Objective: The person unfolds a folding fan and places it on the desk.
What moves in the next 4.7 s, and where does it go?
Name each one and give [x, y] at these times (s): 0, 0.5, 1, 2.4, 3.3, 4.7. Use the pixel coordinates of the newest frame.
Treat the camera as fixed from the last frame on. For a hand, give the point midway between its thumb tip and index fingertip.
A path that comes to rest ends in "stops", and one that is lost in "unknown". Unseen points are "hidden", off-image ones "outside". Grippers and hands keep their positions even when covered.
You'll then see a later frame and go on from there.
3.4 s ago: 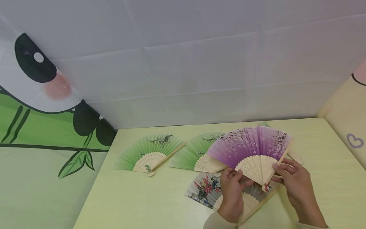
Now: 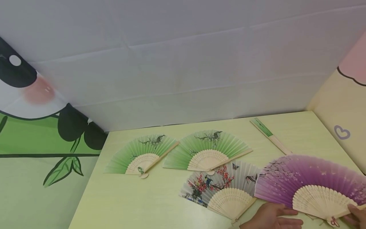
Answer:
green folding fan: [273, 138] [273, 138] [273, 138] [271, 137] [264, 134] [240, 152]
left hand: [284, 209] [278, 209] [263, 184] [221, 147] [233, 142] [231, 148]

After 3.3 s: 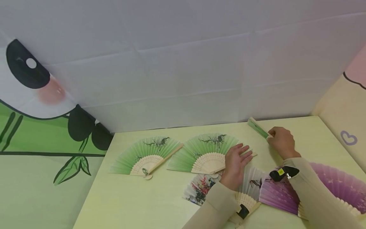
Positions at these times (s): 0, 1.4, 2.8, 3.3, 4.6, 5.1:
green folding fan: [269, 137] [243, 155] [251, 142] [257, 137] [289, 136] [294, 143]
left hand: [237, 145] [235, 151] [228, 156] [230, 153] [258, 155] [260, 156]
right hand: [264, 136] [239, 151] [268, 145] [278, 142] [312, 144] [319, 145]

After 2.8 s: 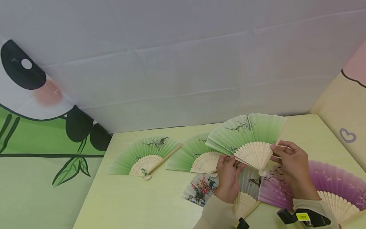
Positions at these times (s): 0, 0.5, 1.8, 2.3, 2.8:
green folding fan: [250, 141] [256, 136] [288, 134] [292, 141] hidden
left hand: [227, 155] [229, 153] [257, 154] [259, 155] unknown
right hand: [267, 144] [277, 141] [311, 142] [317, 143] unknown

